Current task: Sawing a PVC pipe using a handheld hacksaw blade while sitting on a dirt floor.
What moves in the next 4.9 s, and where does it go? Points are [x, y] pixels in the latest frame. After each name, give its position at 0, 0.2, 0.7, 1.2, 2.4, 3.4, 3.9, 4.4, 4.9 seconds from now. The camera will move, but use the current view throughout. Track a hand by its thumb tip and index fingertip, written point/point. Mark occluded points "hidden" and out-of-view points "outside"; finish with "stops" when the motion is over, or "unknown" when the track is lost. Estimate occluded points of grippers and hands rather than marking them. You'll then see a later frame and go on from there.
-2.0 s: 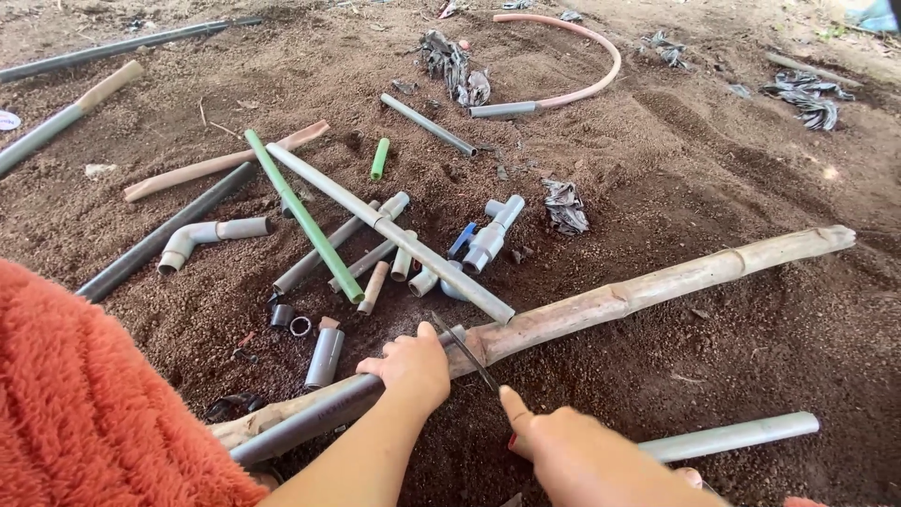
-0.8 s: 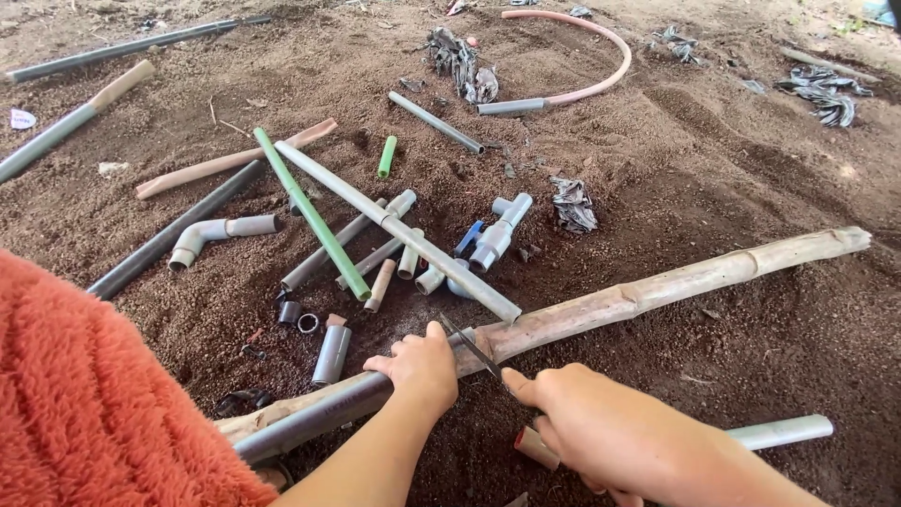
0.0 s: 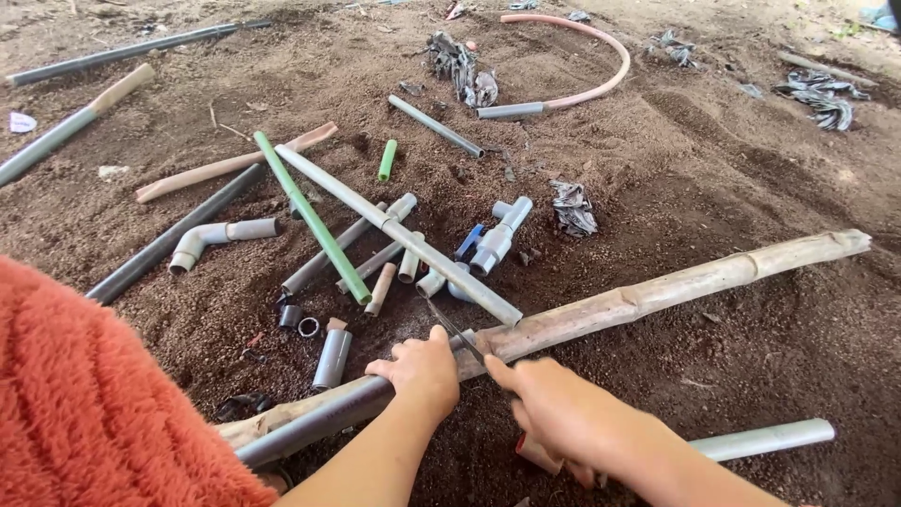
hacksaw blade with taped grip: [470, 346] [471, 349] [467, 343] [467, 345] [478, 355] [498, 365] stops
right hand: [532, 404]/[491, 369] [527, 434]/[503, 387] [539, 412]/[496, 372] [519, 404]/[488, 372] [521, 416]/[521, 434] [577, 427]/[520, 400] [550, 442]/[523, 415] [551, 442]/[523, 398] [542, 447]/[523, 399]

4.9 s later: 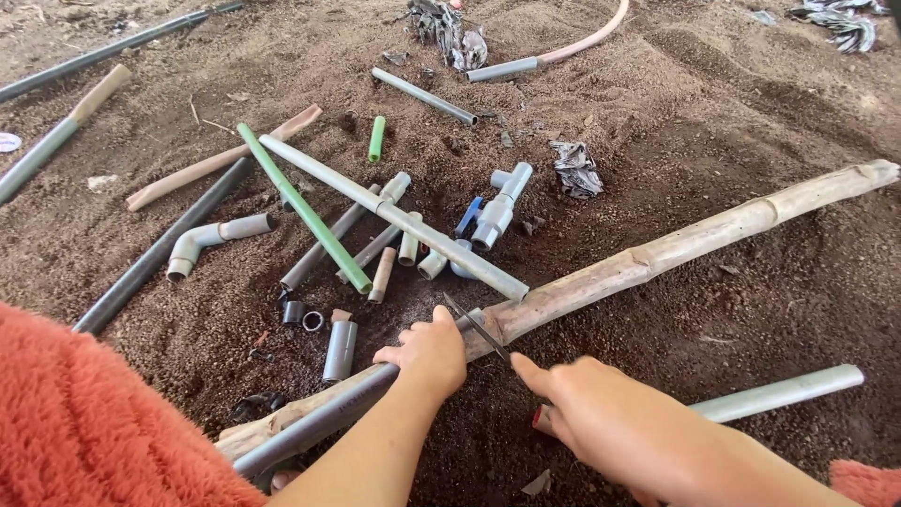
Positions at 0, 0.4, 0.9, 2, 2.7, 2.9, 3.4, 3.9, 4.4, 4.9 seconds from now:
dark gray PVC pipe: [345, 403] [345, 405] [343, 405] [289, 387] [289, 403] [270, 428] [302, 409] [228, 446] [239, 418] [237, 407]
hacksaw blade with taped grip: [490, 339] [471, 322] [467, 320] [464, 273] [458, 263] [457, 274] [485, 283] [476, 270] [603, 174] [537, 241]
left hand: [442, 358]/[440, 332] [443, 366]/[439, 334] [438, 362]/[437, 334] [411, 246]/[411, 316] [416, 266]/[422, 321] [420, 281]/[430, 346] [439, 276]/[436, 319] [430, 276]/[446, 323] [401, 272]/[431, 313] [407, 254]/[432, 309]
right hand: [541, 421]/[521, 373] [543, 382]/[502, 348] [528, 384]/[495, 350] [532, 399]/[525, 373] [520, 354]/[509, 340] [491, 347]/[483, 360] [511, 348]/[506, 387] [504, 340]/[510, 363] [552, 320]/[530, 326] [545, 358]/[516, 347]

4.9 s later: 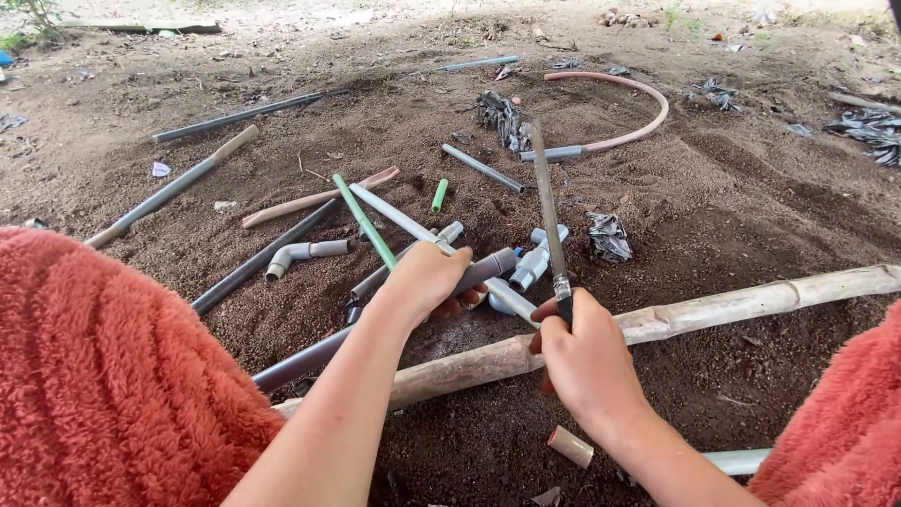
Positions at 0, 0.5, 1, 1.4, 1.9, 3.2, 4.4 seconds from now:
dark gray PVC pipe: [338, 344] [356, 300] [349, 330] [332, 345] [346, 343] [367, 342] [374, 330]
hacksaw blade with taped grip: [555, 246] [525, 243] [581, 231] [568, 347] [545, 339] [508, 291] [506, 271]
left hand: [463, 255]/[477, 296] [455, 214]/[453, 258] [471, 253]/[459, 273] [468, 257]/[482, 293] [465, 268]/[482, 287] [466, 263]/[458, 305] [477, 251]/[469, 289]
right hand: [556, 327]/[536, 323] [537, 288]/[510, 306] [586, 269]/[549, 290] [549, 290]/[522, 303] [518, 287]/[519, 253] [516, 296]/[501, 269] [515, 279]/[510, 262]

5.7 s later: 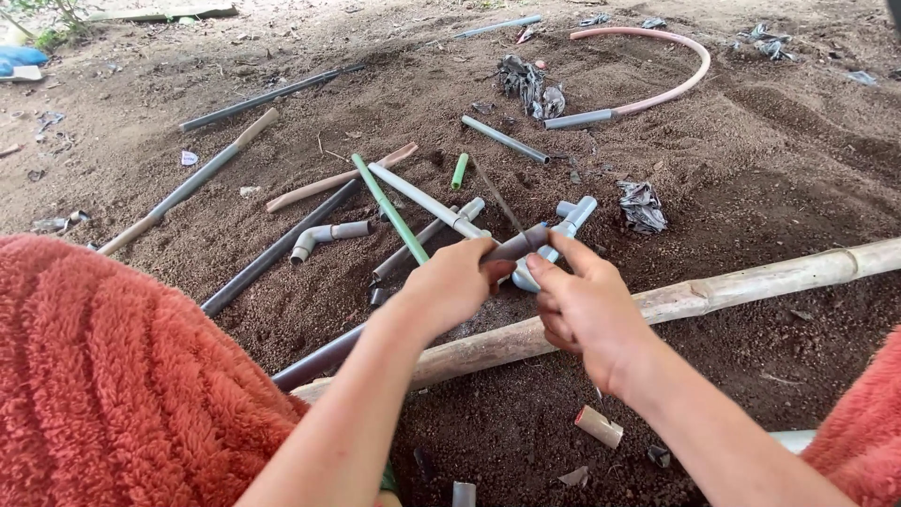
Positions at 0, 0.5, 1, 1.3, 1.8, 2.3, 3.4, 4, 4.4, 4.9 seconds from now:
dark gray PVC pipe: [352, 339] [369, 333] [383, 312] [371, 307] [346, 356] [357, 340] [449, 313] [346, 372] [384, 352] [396, 337]
hacksaw blade with taped grip: [524, 237] [536, 240] [573, 246] [567, 235] [583, 246] [576, 243] [618, 247] [608, 240] [610, 238] [612, 246]
left hand: [502, 264]/[499, 265] [489, 235]/[485, 267] [476, 229]/[474, 272] [464, 223]/[464, 265] [505, 265]/[514, 309] [498, 245]/[496, 279] [462, 200]/[476, 233] [559, 285]/[552, 292] [558, 266]/[540, 291] [557, 256]/[518, 300]
right hand: [536, 254]/[540, 236] [531, 270]/[543, 225] [553, 259]/[535, 249] [558, 262]/[532, 268] [540, 250]/[551, 275] [539, 260]/[542, 266] [569, 236]/[578, 261] [567, 228]/[576, 266] [568, 224]/[577, 269] [580, 240]/[564, 273]

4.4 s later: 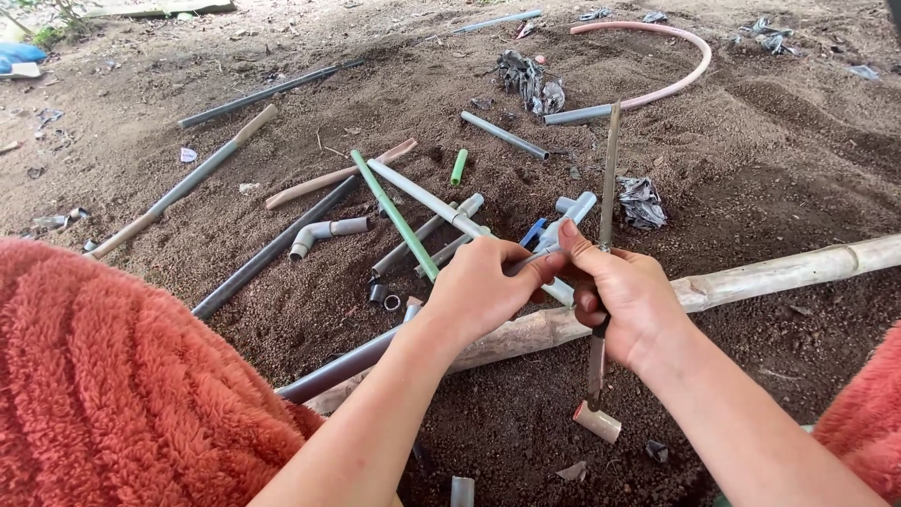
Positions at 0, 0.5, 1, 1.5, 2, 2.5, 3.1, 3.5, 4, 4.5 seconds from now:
dark gray PVC pipe: [380, 346] [393, 332] [372, 357] [395, 373] [403, 368] [403, 366] [395, 360] [403, 361] [399, 364] [498, 315]
hacksaw blade with taped grip: [607, 232] [609, 240] [602, 246] [527, 337] [527, 333] [530, 343] [542, 359] [546, 355] [539, 341] [526, 314]
left hand: [554, 260]/[537, 286] [554, 250]/[515, 295] [530, 311]/[506, 288] [497, 344]/[480, 328] [488, 326]/[488, 335] [496, 353]/[472, 329] [497, 367]/[472, 340] [495, 363]/[478, 333] [491, 363]/[480, 338] [487, 365]/[479, 341]
right hand: [564, 218]/[574, 264] [577, 235]/[561, 267] [570, 263]/[560, 280] [554, 378]/[537, 334] [594, 416]/[546, 336] [570, 457]/[549, 354] [587, 430]/[583, 419] [591, 425]/[583, 417] [613, 416]/[552, 338] [599, 380]/[551, 328]

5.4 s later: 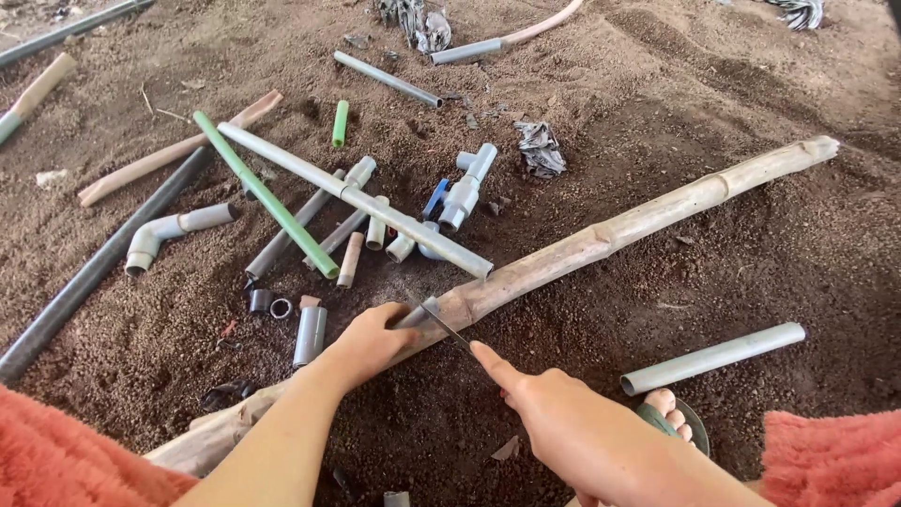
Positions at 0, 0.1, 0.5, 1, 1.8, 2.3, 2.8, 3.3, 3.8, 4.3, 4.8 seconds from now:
dark gray PVC pipe: [410, 320] [351, 377] [396, 335] [296, 411] [317, 389] [315, 390] [317, 384] stops
hacksaw blade with taped grip: [456, 335] [456, 337] [457, 338] [456, 334] [433, 321] [438, 319] [438, 316] [434, 309] [427, 306] [426, 307] [420, 300]
left hand: [412, 338]/[410, 314] [403, 337]/[408, 319] [390, 315]/[394, 311] [387, 320]/[394, 319] [387, 310]/[389, 343] [385, 313]/[391, 332] stops
right hand: [561, 417]/[479, 356] [552, 419]/[483, 358] [531, 423]/[481, 356] [534, 428]/[475, 357] [501, 380]/[461, 333] [495, 390]/[465, 337] [501, 390]/[467, 336] [494, 380]/[460, 320] [478, 369]/[452, 321] [477, 363]/[451, 324] [466, 357]/[445, 311]

